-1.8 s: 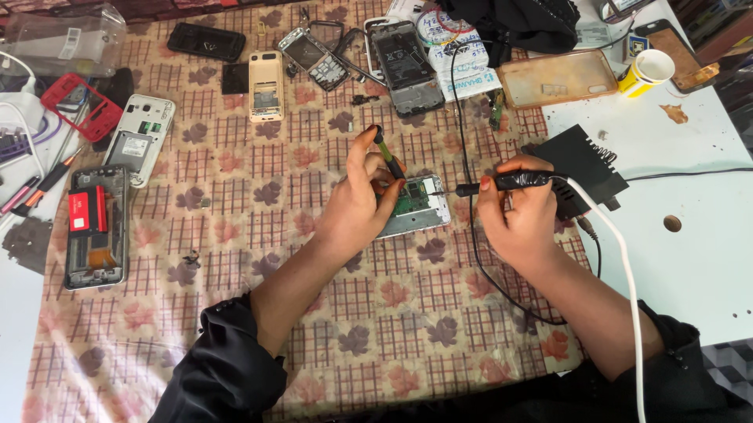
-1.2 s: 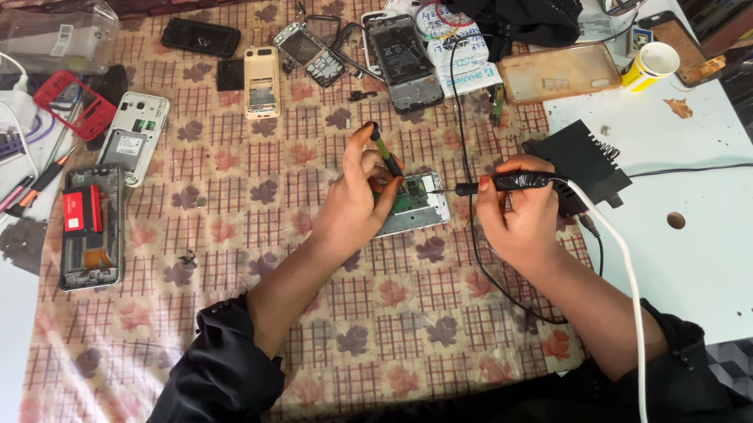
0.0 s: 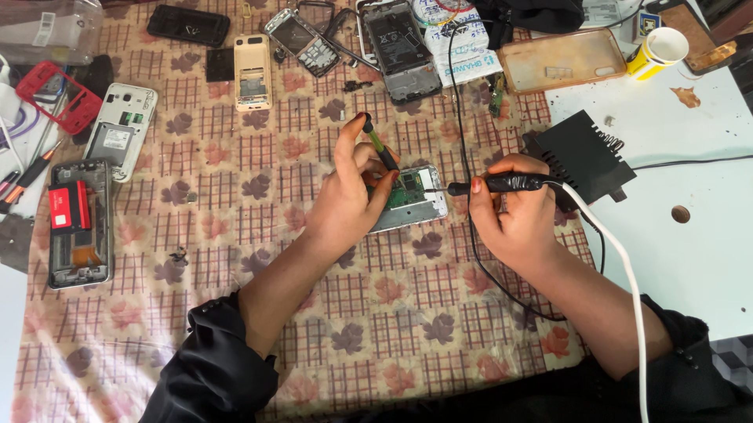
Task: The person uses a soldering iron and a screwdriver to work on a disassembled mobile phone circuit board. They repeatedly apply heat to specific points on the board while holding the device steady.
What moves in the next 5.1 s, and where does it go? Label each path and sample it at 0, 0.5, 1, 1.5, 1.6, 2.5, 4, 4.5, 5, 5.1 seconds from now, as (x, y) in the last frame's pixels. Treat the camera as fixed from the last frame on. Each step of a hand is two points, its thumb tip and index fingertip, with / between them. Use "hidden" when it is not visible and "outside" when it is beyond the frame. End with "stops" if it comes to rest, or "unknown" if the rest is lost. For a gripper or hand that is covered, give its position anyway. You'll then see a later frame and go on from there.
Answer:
black soldering iron with white cord: (497, 183) (496, 184) (495, 185) (493, 189) (493, 189) (493, 188) (495, 184) (492, 189) (500, 168) (501, 168)

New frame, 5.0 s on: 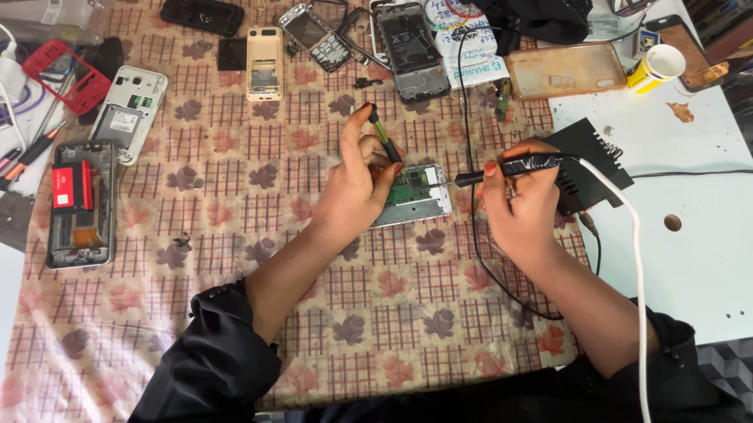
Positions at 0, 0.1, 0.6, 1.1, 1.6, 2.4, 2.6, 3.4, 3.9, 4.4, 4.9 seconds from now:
black soldering iron with white cord: (507, 168) (508, 168) (503, 176) (495, 199) (502, 181) (491, 203) (503, 180) (496, 188) (499, 186) (497, 189) (503, 178)
right hand: (490, 169)/(510, 157) (489, 169)/(510, 158) (488, 176)/(508, 165) (473, 196)/(484, 194) (484, 182)/(504, 168) (468, 203)/(482, 194) (485, 180)/(505, 167) (478, 187)/(498, 175) (482, 185)/(502, 171) (479, 189)/(498, 175) (487, 178)/(506, 166)

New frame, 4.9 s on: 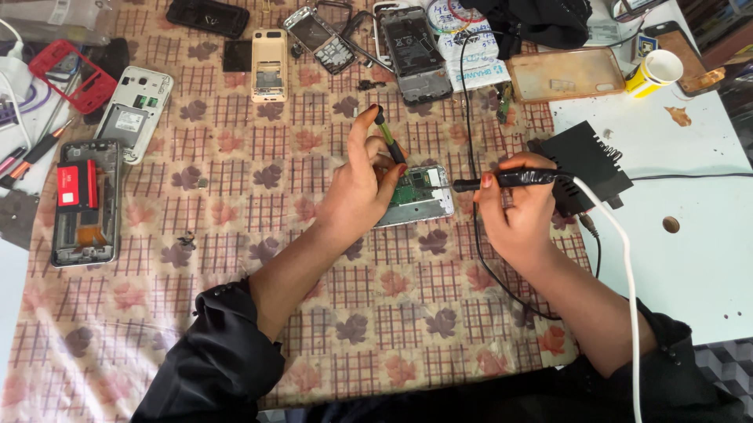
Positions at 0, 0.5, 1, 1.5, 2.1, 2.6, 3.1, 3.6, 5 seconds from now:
black soldering iron with white cord: (505, 180) (500, 185) (498, 189) (501, 182) (498, 187) (492, 194) (499, 185) (500, 186) (509, 189)
right hand: (489, 180)/(508, 167) (483, 186)/(504, 173) (478, 187)/(501, 176) (484, 180)/(504, 167) (482, 187)/(502, 176) (476, 192)/(498, 181) (482, 187)/(502, 174) (484, 188)/(504, 174) (492, 186)/(513, 175)

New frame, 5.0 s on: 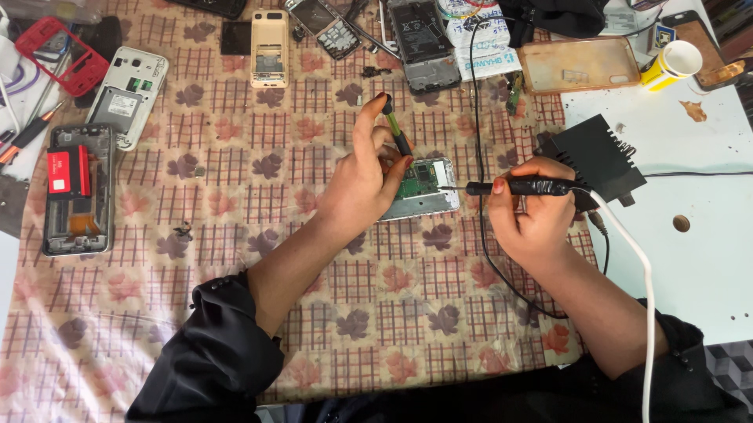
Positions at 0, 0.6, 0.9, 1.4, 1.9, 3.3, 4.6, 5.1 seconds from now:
black soldering iron with white cord: (519, 186) (517, 187) (520, 184) (519, 185) (516, 188) (515, 189) (515, 188) (523, 168)
right hand: (501, 181)/(524, 171) (500, 183)/(519, 174) (501, 181)/(525, 169) (502, 182)/(524, 170) (498, 183)/(521, 173) (496, 184)/(520, 176) (497, 183)/(520, 175) (506, 168)/(528, 155)

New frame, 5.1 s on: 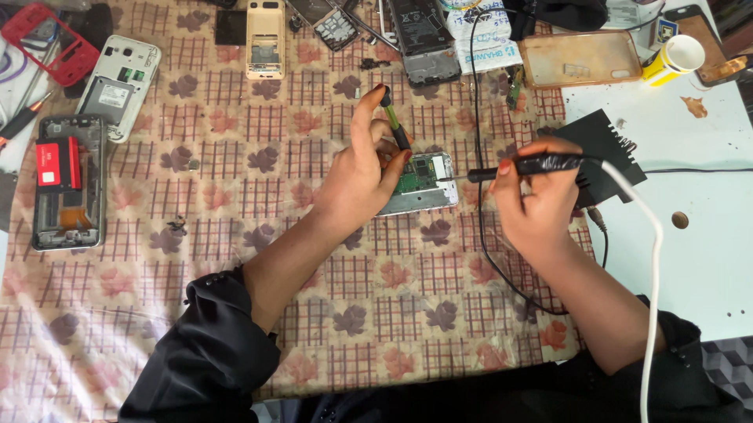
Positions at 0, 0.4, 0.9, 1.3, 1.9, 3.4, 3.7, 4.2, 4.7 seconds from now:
right hand: (506, 165)/(529, 153) (514, 161)/(537, 151) (504, 168)/(527, 157) (500, 176)/(523, 163) (500, 176)/(524, 162) (503, 165)/(526, 155) (504, 170)/(527, 159) (497, 177)/(520, 164) (499, 171)/(522, 159)

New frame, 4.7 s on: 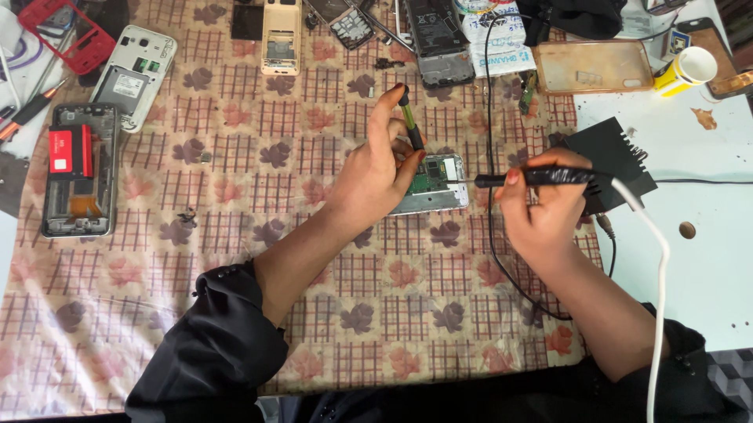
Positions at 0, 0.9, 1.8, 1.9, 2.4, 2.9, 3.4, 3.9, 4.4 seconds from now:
right hand: (514, 174)/(539, 163) (520, 172)/(544, 162) (512, 177)/(539, 166) (513, 179)/(538, 167) (510, 180)/(537, 168) (512, 179)/(536, 167) (508, 181)/(532, 171) (504, 183)/(528, 172) (503, 185)/(526, 173)

